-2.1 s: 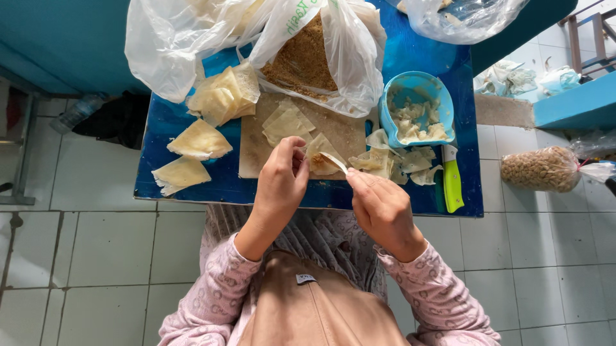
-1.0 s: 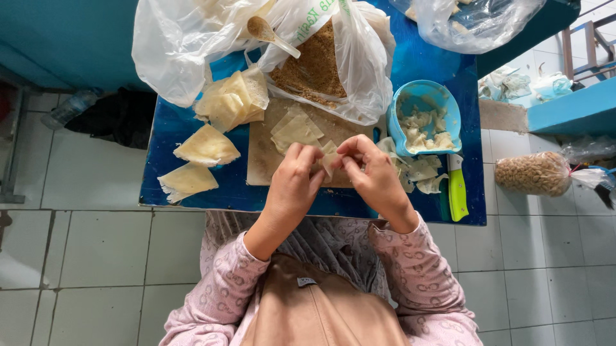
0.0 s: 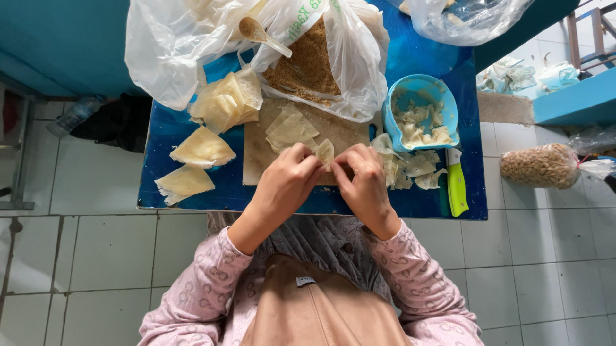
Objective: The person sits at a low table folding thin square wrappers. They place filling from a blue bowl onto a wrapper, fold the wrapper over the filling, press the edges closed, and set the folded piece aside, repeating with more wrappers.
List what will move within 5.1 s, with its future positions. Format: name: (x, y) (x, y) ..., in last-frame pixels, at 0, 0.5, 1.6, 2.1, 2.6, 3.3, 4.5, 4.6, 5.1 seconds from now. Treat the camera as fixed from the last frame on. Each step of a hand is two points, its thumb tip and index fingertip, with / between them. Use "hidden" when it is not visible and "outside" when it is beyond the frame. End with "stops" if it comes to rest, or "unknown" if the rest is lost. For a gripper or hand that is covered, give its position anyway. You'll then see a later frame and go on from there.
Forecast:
small plastic spoon: (263, 37) (263, 37) (263, 37) (263, 37) (263, 37) (263, 37) (263, 37) (262, 36) (324, 70)
thin pastry wrapper: (325, 157) (325, 153) (327, 157) (328, 155) (329, 158) (449, 43) hidden hidden hidden
thin pastry wrapper: (293, 134) (293, 134) (293, 134) (293, 134) (293, 134) (293, 134) (318, 153) stops
left hand: (322, 171)/(317, 166) (318, 165)/(314, 162) (314, 176)/(320, 160) (321, 168)/(327, 147) (314, 164)/(322, 140) (274, 127)/(270, 119) (302, 155)/(297, 142) (315, 159)/(305, 151) (305, 158)/(303, 153)
right hand: (335, 164)/(338, 163) (331, 169)/(331, 162) (334, 172)/(332, 157) (334, 168)/(329, 155) (339, 165)/(334, 147) (454, 46)/(469, 46) (304, 66)/(310, 62) (281, 46)/(294, 38) (342, 69)/(341, 69)

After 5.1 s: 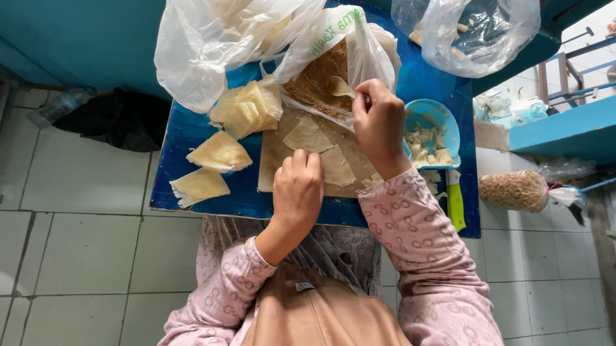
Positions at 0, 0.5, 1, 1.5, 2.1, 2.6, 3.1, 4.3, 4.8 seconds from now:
small plastic spoon: (345, 89) (328, 75) (344, 98) (359, 113) (342, 183) (339, 111) (345, 118) stops
left hand: (315, 170)/(314, 165) (317, 167)/(317, 156) (319, 169)/(316, 157) (317, 172)/(313, 159) (318, 174)/(312, 153) (327, 174)/(327, 158) (327, 179)/(323, 171) (322, 187)/(324, 180) (329, 174)/(320, 170)
right hand: (359, 90)/(358, 90) (350, 76)/(347, 76) (371, 102)/(369, 103) (391, 121)/(388, 120) (362, 212)/(361, 206) (352, 137)/(353, 113) (353, 168)/(357, 164) (341, 194)/(338, 181) (338, 174)/(338, 171)

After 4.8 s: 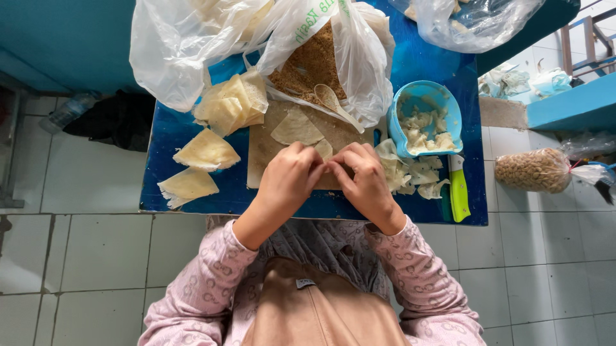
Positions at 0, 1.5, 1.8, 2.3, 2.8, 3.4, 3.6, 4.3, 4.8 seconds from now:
small plastic spoon: (336, 106) (336, 106) (336, 106) (336, 106) (336, 106) (336, 106) (336, 106) (318, 56) (326, 71)
thin pastry wrapper: (323, 154) (323, 160) (327, 162) (322, 167) (320, 165) (454, 49) (460, 25) hidden hidden
left hand: (323, 166)/(314, 162) (308, 177)/(315, 162) (317, 172)/(323, 156) (316, 177)/(315, 168) (304, 170)/(310, 141) (285, 139)/(274, 128) (282, 137)/(276, 132) (289, 125)/(284, 110) (287, 126)/(280, 107)
right hand: (333, 164)/(333, 162) (331, 175)/(327, 161) (331, 174)/(327, 160) (327, 176)/(328, 170) (331, 178)/(327, 157) (457, 54)/(469, 51) (479, 10)/(482, 9) (330, 51)/(332, 53) (342, 67)/(341, 70)

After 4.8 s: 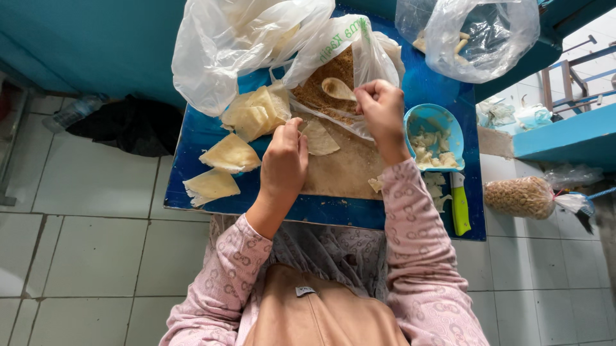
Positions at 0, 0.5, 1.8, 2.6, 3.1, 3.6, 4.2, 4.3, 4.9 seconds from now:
small plastic spoon: (342, 90) (324, 144) (348, 104) stops
thin pastry wrapper: (319, 139) (319, 139) (315, 137) (317, 131) (315, 125) (315, 169) (316, 166) (316, 169) (347, 140)
left hand: (304, 137)/(300, 119) (301, 138)/(297, 120) (311, 147)/(306, 134) (304, 149)/(306, 145) (304, 142)/(302, 139) (311, 178)/(303, 176) (300, 186)/(306, 162) (296, 187)/(303, 159) (224, 170)/(210, 139)
right hand: (356, 88)/(355, 91) (339, 170)/(333, 154) (323, 133)/(329, 119) (319, 142)/(323, 141) (320, 141)/(319, 133) (321, 179)/(325, 175) (322, 183)/(317, 163) (327, 187)/(321, 162) (360, 147)/(362, 138)

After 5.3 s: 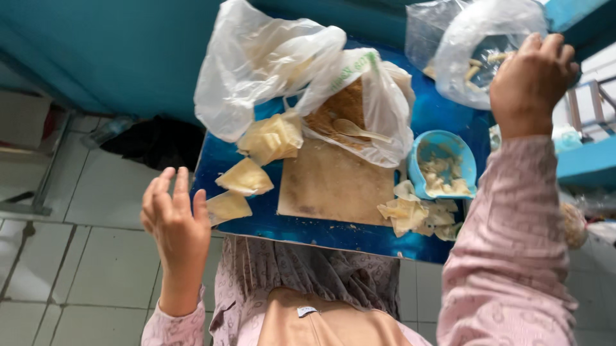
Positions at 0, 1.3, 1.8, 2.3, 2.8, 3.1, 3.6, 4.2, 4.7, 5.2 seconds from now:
stack of pastry wrappers: (244, 178) (244, 178) (244, 178) (245, 169) (260, 160) (259, 155) (270, 182) (299, 196) (310, 186) (307, 166)
thin pastry wrapper: hidden (312, 178) (331, 174) stops
thin pastry wrapper: hidden hidden hidden hidden hidden hidden hidden (326, 211) (337, 213) (329, 175)
left hand: (201, 193)/(183, 172) (304, 162)/(312, 143) (285, 162)/(286, 148) (221, 177)/(220, 165) (246, 156)/(266, 152) (251, 157)/(263, 148) (271, 180)/(271, 165) (315, 200)/(306, 184) (325, 191)/(313, 173) (315, 174)/(303, 155)
right hand: (511, 52)/(526, 47) (324, 163)/(320, 155) (345, 153)/(347, 148) (255, 153)/(253, 150) (266, 153)/(263, 150) (275, 153)/(271, 154) (299, 208)/(294, 199) (338, 206)/(336, 190) (349, 205)/(339, 173) (340, 168)/(341, 166)

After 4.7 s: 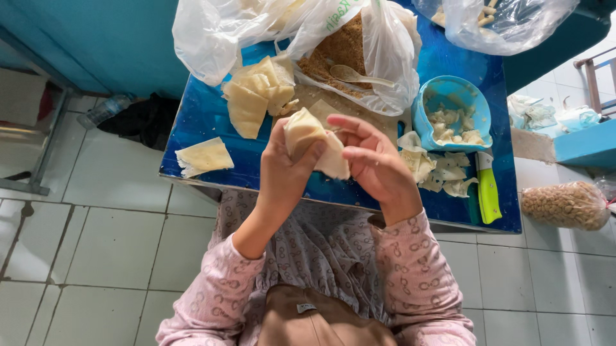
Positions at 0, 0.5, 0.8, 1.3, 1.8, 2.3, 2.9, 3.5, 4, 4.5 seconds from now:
stack of pastry wrappers: (303, 134) (301, 114) (300, 111) (301, 127) (298, 138) (306, 160) (305, 193) (277, 185) (300, 165) (286, 149)
thin pastry wrapper: (333, 159) (326, 127) (321, 129) (327, 131) stops
thin pastry wrapper: hidden hidden hidden hidden (328, 131) (324, 170) (325, 205) (338, 188) (333, 157) (319, 146)
left hand: (321, 141)/(307, 121) (310, 126)/(297, 103) (304, 130)/(298, 102) (271, 123)/(300, 113) (286, 133)/(303, 122) (306, 160)/(312, 143) (305, 187)/(305, 183) (287, 181)/(294, 174) (316, 160)/(314, 161) (295, 141)/(293, 130)
right hand: (348, 155)/(336, 122) (339, 124)/(340, 122) (334, 127)/(340, 119) (325, 120)/(331, 113) (329, 141)/(337, 136) (331, 164)/(330, 157) (337, 204)/(337, 195) (354, 180)/(354, 178) (342, 158)/(342, 151) (332, 139)/(339, 127)

